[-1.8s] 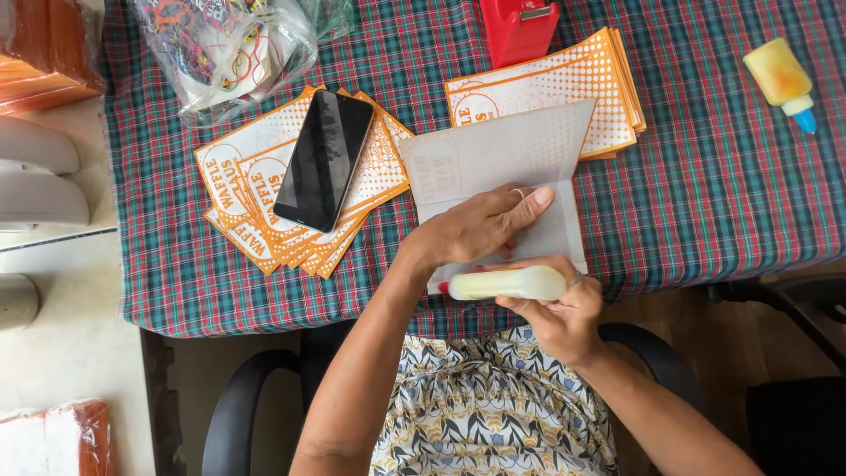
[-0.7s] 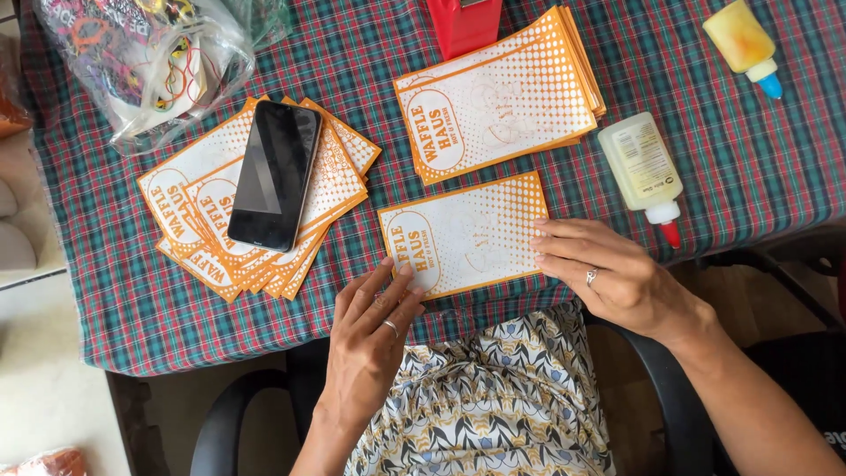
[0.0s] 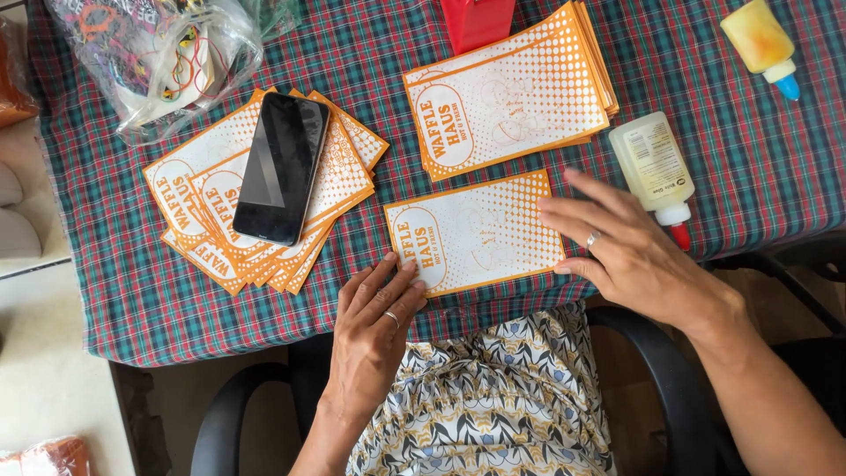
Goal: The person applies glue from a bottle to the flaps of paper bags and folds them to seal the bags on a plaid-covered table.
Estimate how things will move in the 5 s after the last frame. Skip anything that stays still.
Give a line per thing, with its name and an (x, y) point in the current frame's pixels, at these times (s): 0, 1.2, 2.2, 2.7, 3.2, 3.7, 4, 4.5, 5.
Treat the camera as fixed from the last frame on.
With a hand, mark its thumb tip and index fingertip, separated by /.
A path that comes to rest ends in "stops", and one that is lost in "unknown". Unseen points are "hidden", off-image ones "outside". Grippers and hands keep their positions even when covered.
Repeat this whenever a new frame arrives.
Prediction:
black smartphone: (282, 168) (282, 168) (286, 159) (122, 187) (295, 174) (265, 157) stops
orange and white Waffle Haus paper bag: (475, 234) (477, 232) (481, 249) (369, 250) (299, 162) stops
orange and white Waffle Haus paper bag: (508, 100) (508, 100) (508, 100) (508, 100) (519, 80) (501, 219) (497, 230) (497, 229) (503, 222)
left hand: (421, 303)/(425, 285) (466, 236)/(434, 193) (322, 194)/(244, 152) (189, 223)/(38, 192) (321, 204)/(256, 177) (429, 202)/(438, 181) (498, 248)/(495, 208) (497, 226)/(494, 210) (503, 201)/(503, 175)
right hand: (560, 273)/(540, 216) (549, 270)/(532, 178) (545, 313)/(498, 244) (384, 198)/(354, 146) (399, 133)/(391, 91) (480, 289)/(513, 215) (626, 237)/(605, 195) (617, 234)/(590, 230) (587, 242)/(544, 236)

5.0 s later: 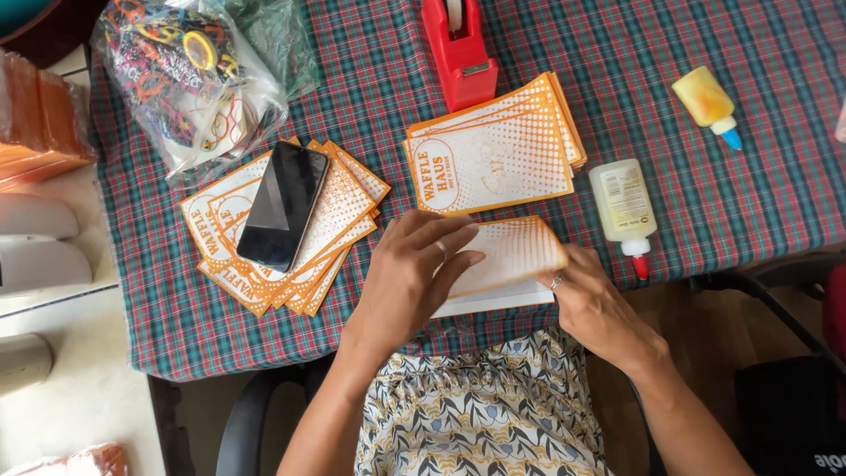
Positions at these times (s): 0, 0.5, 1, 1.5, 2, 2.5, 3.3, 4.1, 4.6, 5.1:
left hand: (482, 250)/(482, 229) (493, 275)/(512, 264) (443, 260)/(459, 263) (430, 287)/(442, 271) (434, 318)/(426, 304) (432, 321)/(421, 316) (431, 320)/(421, 311) (434, 319)/(430, 312) (434, 317)/(429, 319) (433, 320)/(424, 321)
right hand: (559, 278)/(523, 273) (570, 273)/(532, 245) (503, 319)/(493, 298) (446, 318)/(441, 304) (440, 311)/(430, 300) (454, 316)/(441, 304) (458, 319)/(454, 310) (453, 312)/(442, 302) (455, 315)/(447, 312) (454, 311)/(439, 304)

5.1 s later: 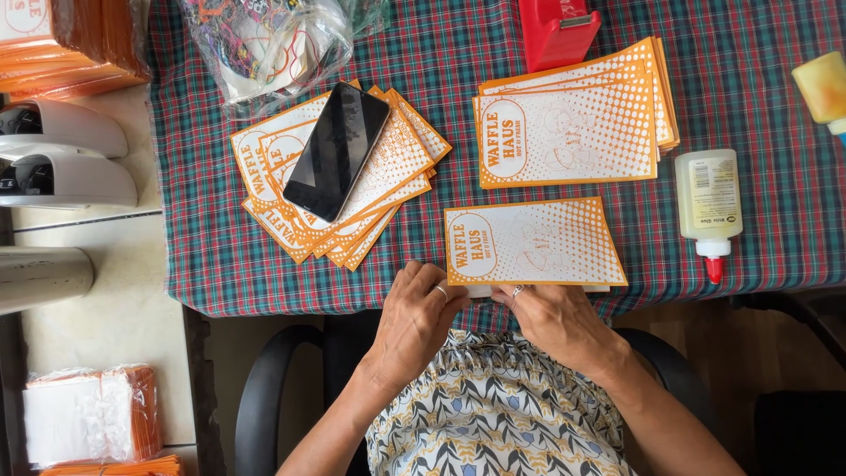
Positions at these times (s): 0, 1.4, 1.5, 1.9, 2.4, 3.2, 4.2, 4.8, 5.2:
left hand: (469, 295)/(460, 295) (467, 292)/(451, 305) (467, 292)/(451, 303) (465, 290)/(452, 300) (461, 292)/(451, 296) (462, 295)/(450, 295) (458, 296)/(448, 283) stops
right hand: (495, 288)/(480, 280) (472, 284)/(476, 279) (471, 285)/(475, 278) (474, 286)/(480, 280) (497, 288)/(507, 282) (526, 313)/(523, 292) (562, 313)/(554, 303) (565, 312)/(547, 299) (572, 313)/(545, 302)

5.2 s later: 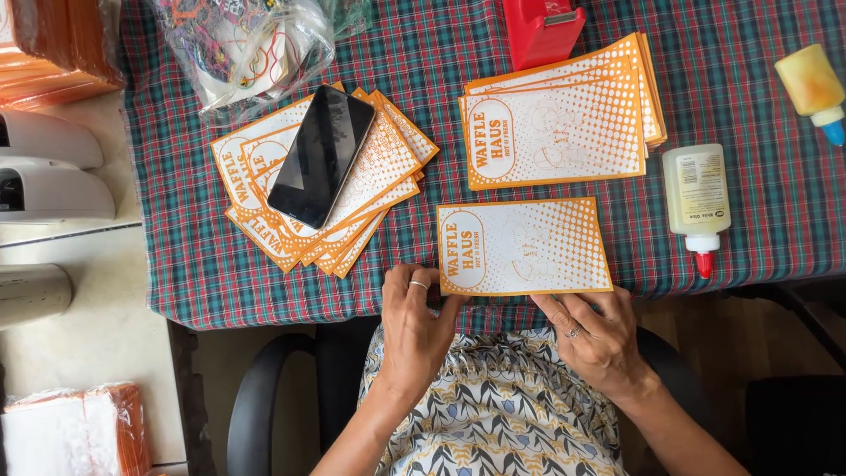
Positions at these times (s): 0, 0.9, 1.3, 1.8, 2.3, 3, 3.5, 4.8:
white glue bottle with red tip: (698, 200) (698, 200) (698, 200) (698, 200) (698, 200) (698, 200) (839, 215) (677, 212)
left hand: (465, 291)/(441, 283) (438, 287)/(435, 276) (438, 289)/(436, 277) (435, 287)/(432, 273) (442, 284)/(446, 265) (515, 282)/(515, 260) (528, 281)/(514, 279) (559, 250)/(549, 199)
right hand: (562, 303)/(534, 293) (606, 301)/(567, 291) (656, 306)/(632, 281) (575, 294)/(557, 286) (571, 308)/(566, 287) (690, 210)/(745, 166) (803, 228)/outside (657, 231)/(697, 200)

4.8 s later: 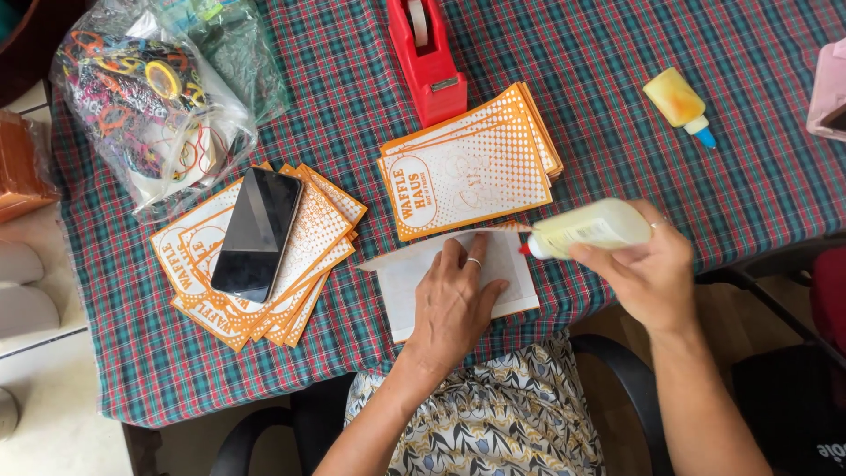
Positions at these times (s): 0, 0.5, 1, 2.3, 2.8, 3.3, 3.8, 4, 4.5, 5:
white glue bottle with red tip: (588, 231) (707, 296) (584, 217) (616, 267) (552, 289) (467, 306) (605, 214) (597, 214) stops
orange and white Waffle Haus paper bag: (457, 275) (455, 273) (457, 270) (453, 267) (454, 251) (443, 241) (456, 274) stops
left hand: (501, 280)/(482, 234) (505, 276)/(482, 227) (503, 281)/(482, 230) (504, 279)/(480, 227) (482, 257)/(486, 226) (464, 235)/(465, 277) (474, 369)/(471, 380) (426, 336)/(429, 326) (417, 334)/(423, 318) (426, 334)/(421, 316)
right hand: (578, 250)/(605, 216) (661, 297)/(708, 281) (575, 232)/(609, 209) (612, 285)/(639, 258) (553, 302)/(575, 279) (482, 320)/(496, 286) (612, 200)/(637, 162) (590, 213)/(608, 199) (529, 302)/(514, 288) (536, 303)/(508, 230)

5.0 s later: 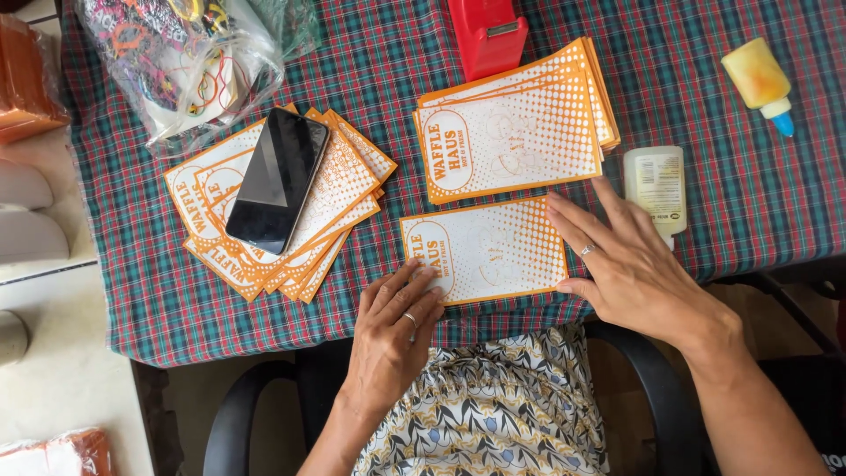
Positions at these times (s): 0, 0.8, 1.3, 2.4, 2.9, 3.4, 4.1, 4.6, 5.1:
orange and white Waffle Haus paper bag: (485, 251) (484, 255) (495, 267) (292, 202) stops
orange and white Waffle Haus paper bag: (510, 138) (510, 138) (510, 138) (517, 187) (500, 252) (506, 251) (495, 242) stops
left hand: (447, 310)/(445, 291) (388, 260)/(389, 217) (313, 226)/(235, 189) (328, 222)/(259, 190) (493, 286)/(484, 247) (485, 250)/(485, 243) (459, 251)/(484, 230) (445, 256)/(461, 240) (432, 277)/(419, 275)
right hand: (565, 290)/(548, 209) (563, 290)/(551, 204) (576, 305)/(553, 298) (475, 278)/(500, 209) (602, 273)/(590, 240) (606, 248)/(577, 250) (602, 248)/(559, 212) (477, 314)/(462, 293) (487, 309)/(450, 295)

